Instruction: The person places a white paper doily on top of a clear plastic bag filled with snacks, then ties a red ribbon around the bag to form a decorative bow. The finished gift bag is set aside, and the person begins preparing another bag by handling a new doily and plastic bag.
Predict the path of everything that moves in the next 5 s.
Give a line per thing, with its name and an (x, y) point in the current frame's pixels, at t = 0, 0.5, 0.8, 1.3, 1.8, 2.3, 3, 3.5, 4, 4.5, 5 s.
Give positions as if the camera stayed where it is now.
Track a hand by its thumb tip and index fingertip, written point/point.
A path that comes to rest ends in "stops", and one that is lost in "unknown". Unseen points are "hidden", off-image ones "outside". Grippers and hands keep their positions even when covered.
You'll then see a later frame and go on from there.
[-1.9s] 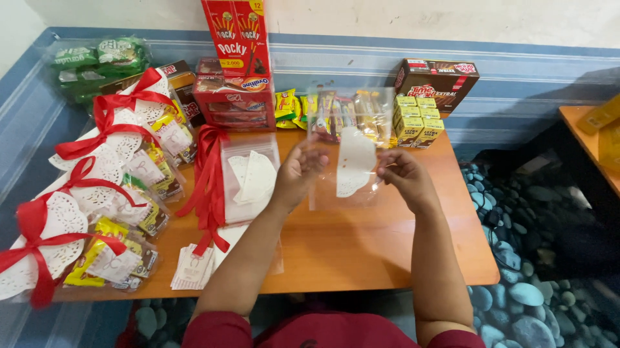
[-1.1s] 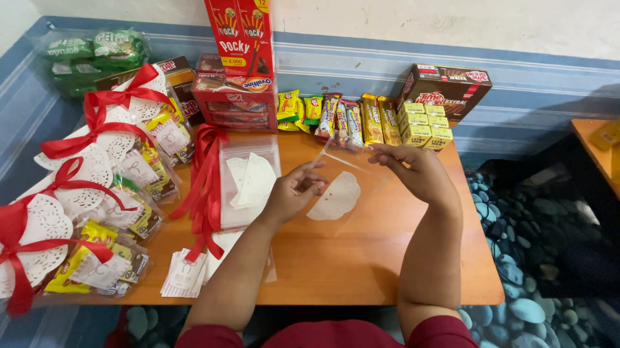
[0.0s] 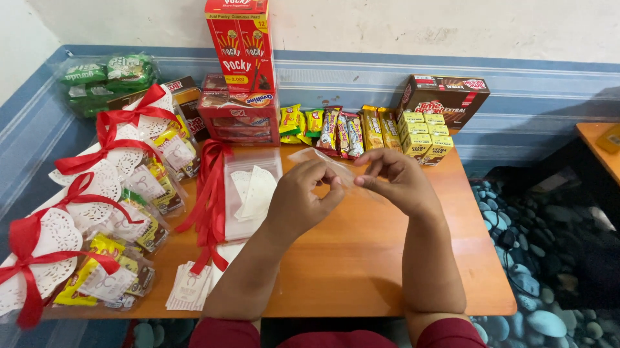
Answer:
clear plastic bag: (327, 169) (310, 177) (323, 167) (333, 184) (345, 186) (354, 182) (353, 175) (358, 183) (352, 182) (346, 185) (348, 191)
folded white paper doily: (329, 172) (322, 171) (318, 171) (317, 198) (325, 192) (351, 182) (411, 178) (403, 198) (445, 160) stops
left hand: (339, 180)/(332, 186) (358, 187)/(350, 192) (367, 201)/(356, 208) (329, 174)/(329, 164) (332, 170)/(331, 165) (330, 170)/(328, 163) (322, 173)/(321, 159) (327, 184)/(325, 161) (323, 185)/(322, 162) (329, 172)/(331, 169) (336, 176)/(340, 157)
right hand: (358, 184)/(361, 162) (351, 185)/(344, 185) (352, 191)/(361, 178) (350, 195)/(349, 170) (353, 192)/(356, 181) (388, 176)/(392, 172) (445, 165)/(440, 160) (423, 192)/(422, 183) (413, 142)/(403, 129) (372, 176)/(375, 152) (371, 166)/(367, 163)

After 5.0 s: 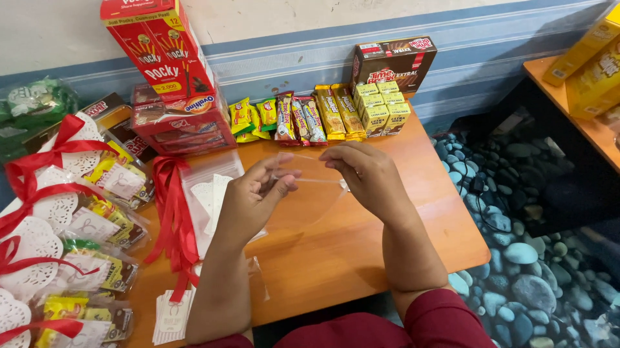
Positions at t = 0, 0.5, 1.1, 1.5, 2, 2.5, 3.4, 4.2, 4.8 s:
clear plastic bag: (308, 191) (307, 188) (300, 176) (282, 172) (292, 178) (293, 173) (278, 181) (298, 191) (304, 189)
left hand: (292, 180)/(292, 157) (297, 182)/(298, 159) (330, 202)/(314, 153) (312, 191)/(320, 157) (301, 195)/(343, 171) (314, 192)/(352, 179) (261, 162)/(247, 130) (281, 160)/(223, 130) (278, 163)/(242, 142)
right hand: (327, 160)/(322, 158) (323, 173)/(326, 175) (325, 180)/(311, 166) (335, 169)/(309, 158) (310, 199)/(292, 185) (286, 172)/(274, 145) (279, 174)/(271, 138) (335, 175)/(325, 158) (291, 164)/(269, 145)

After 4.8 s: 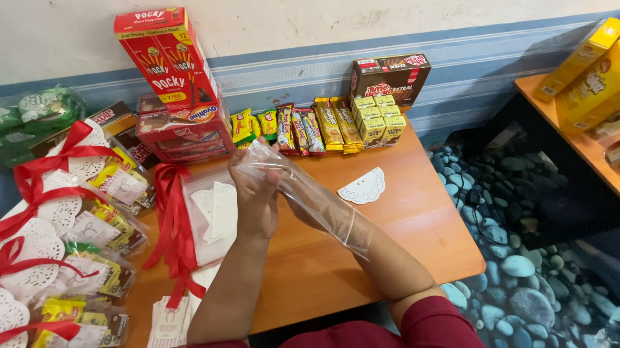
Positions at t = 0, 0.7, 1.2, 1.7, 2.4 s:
left hand: (278, 172)/(244, 152) (264, 173)/(249, 153) (276, 173)/(262, 166) (279, 180)/(253, 172) (264, 175)/(251, 168)
right hand: (291, 174)/(269, 155) (273, 194)/(268, 152) (261, 197)/(266, 153) (261, 189)/(258, 167) (264, 194)/(249, 165)

